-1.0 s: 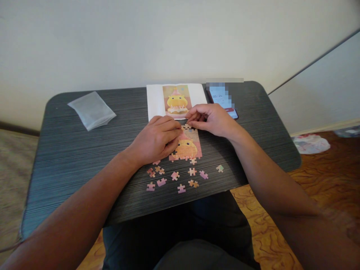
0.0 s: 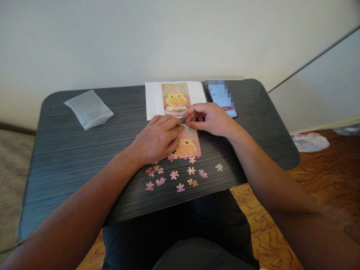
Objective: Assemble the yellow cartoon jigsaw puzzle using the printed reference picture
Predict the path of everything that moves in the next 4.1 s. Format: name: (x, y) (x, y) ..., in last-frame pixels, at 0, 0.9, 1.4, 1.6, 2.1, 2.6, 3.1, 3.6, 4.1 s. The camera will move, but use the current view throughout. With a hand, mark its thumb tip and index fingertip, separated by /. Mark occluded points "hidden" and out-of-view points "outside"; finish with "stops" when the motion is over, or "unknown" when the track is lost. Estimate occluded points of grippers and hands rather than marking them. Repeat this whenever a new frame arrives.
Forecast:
left hand: (180, 137)/(185, 132) (180, 138)/(186, 132) (180, 138)/(185, 132) (180, 137)/(186, 132) (167, 127)/(174, 127) (159, 123)/(164, 122) (151, 129)/(148, 122) (149, 128)/(146, 127) (147, 116)/(142, 127)
right hand: (186, 126)/(184, 120) (187, 123)/(185, 118) (188, 123)/(185, 118) (188, 126)/(186, 118) (188, 124)/(186, 119) (187, 124)/(186, 118) (188, 121)/(185, 118) (188, 119)/(185, 118) (190, 112)/(188, 120)

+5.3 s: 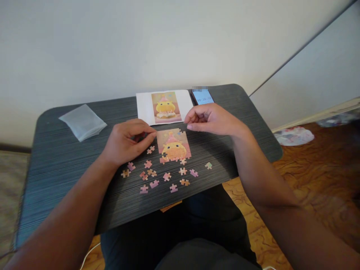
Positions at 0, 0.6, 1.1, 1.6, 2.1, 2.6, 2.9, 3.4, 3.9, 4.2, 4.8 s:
pale green corner puzzle piece: (209, 166) (208, 165) (198, 139) (183, 129) stops
left hand: (156, 135)/(157, 136) (165, 142)/(167, 143) (168, 144)/(174, 142) (173, 145)/(180, 140) (174, 145)/(180, 139) (175, 145)/(181, 139) (174, 145)/(181, 138) (174, 145)/(181, 138) (173, 144)/(181, 138) stops
right hand: (187, 129)/(186, 127) (211, 170)/(209, 167) (197, 144)/(198, 141) (182, 131)/(181, 128) (181, 132)/(181, 129) (183, 128)/(182, 128) stops

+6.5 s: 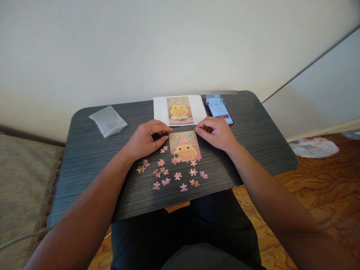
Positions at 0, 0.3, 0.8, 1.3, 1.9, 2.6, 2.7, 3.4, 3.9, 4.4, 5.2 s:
pink and cream puzzle piece: (164, 149) (164, 149) (164, 149) (165, 149) (163, 149) (162, 148) (163, 147) (163, 149) (164, 147) (171, 148) (163, 143)
left hand: (169, 137)/(173, 132) (163, 139)/(162, 141) (162, 154)/(166, 145) (164, 152)/(167, 147) (162, 153)/(163, 146) (162, 152)/(163, 146) (162, 152)/(163, 146) (162, 152)/(163, 146) (164, 152)/(164, 146) (169, 152)/(171, 147) (163, 148)/(162, 147)
right hand: (198, 130)/(199, 133) (202, 128)/(203, 132) (202, 127)/(203, 131) (202, 126)/(203, 131) (208, 134)/(210, 138) unknown

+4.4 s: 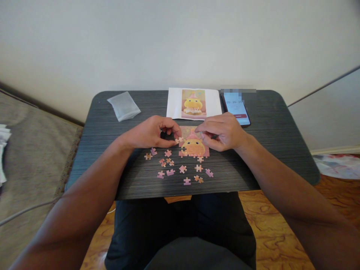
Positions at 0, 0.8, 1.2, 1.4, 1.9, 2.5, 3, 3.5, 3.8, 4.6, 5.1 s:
pink and cream puzzle piece: (179, 140) (172, 134) (167, 133) (166, 135) stops
left hand: (177, 144)/(180, 139) (171, 139)/(171, 138) (166, 139)/(168, 134) (165, 140)/(168, 132) (157, 136)/(158, 131) (159, 134)/(157, 133) stops
right hand: (203, 135)/(197, 135) (203, 133)/(203, 135) (206, 131)/(205, 132) (206, 130)/(206, 132) (207, 129)/(206, 131) (207, 128)/(206, 131) (207, 128)/(206, 130) (211, 127)/(209, 130) stops

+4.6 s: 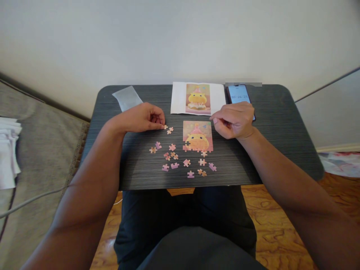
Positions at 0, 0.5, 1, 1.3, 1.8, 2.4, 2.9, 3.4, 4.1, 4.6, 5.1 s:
peach and yellow puzzle piece: (165, 127) (165, 127) (165, 127) (165, 126) (166, 125) (187, 130) (196, 158) (199, 155) (214, 166) stops
left hand: (165, 129)/(162, 128) (165, 129)/(160, 128) (165, 128)/(161, 127) (165, 127)/(161, 127) (164, 126)/(162, 125) (186, 134)/(182, 131) (196, 160)/(193, 161) (197, 158)/(196, 158) (216, 172)/(212, 167) (216, 169)/(214, 168) (214, 168)/(214, 170)
right hand: (214, 121)/(213, 123) (214, 120)/(213, 123) (214, 120)/(214, 122) (216, 120)/(215, 122) (216, 120)/(215, 123) (214, 123)/(212, 125) (218, 170)/(212, 164) (205, 180)/(203, 165) (213, 176)/(212, 171) (216, 174)/(215, 169) (217, 172)/(216, 166)

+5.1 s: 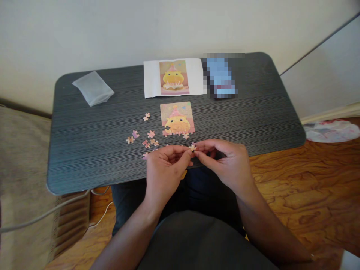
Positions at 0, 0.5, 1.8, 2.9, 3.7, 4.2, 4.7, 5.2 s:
peach and yellow puzzle piece: (192, 148) (195, 141) (191, 135) (196, 136) (196, 135) (197, 142) (202, 138) (188, 141)
left hand: (193, 150)/(194, 152) (189, 150)/(192, 152) (190, 145)/(190, 138) (189, 147)/(190, 146) (192, 146)/(192, 146) (194, 149)/(196, 146) (184, 153)/(186, 152) (170, 152)/(171, 148)
right hand: (197, 154)/(195, 147) (200, 145)/(198, 140) (197, 141)/(194, 137) (197, 142)/(196, 135) (195, 144)/(197, 137) (197, 146)/(194, 139) (202, 141)/(203, 137) (188, 146)/(187, 139)

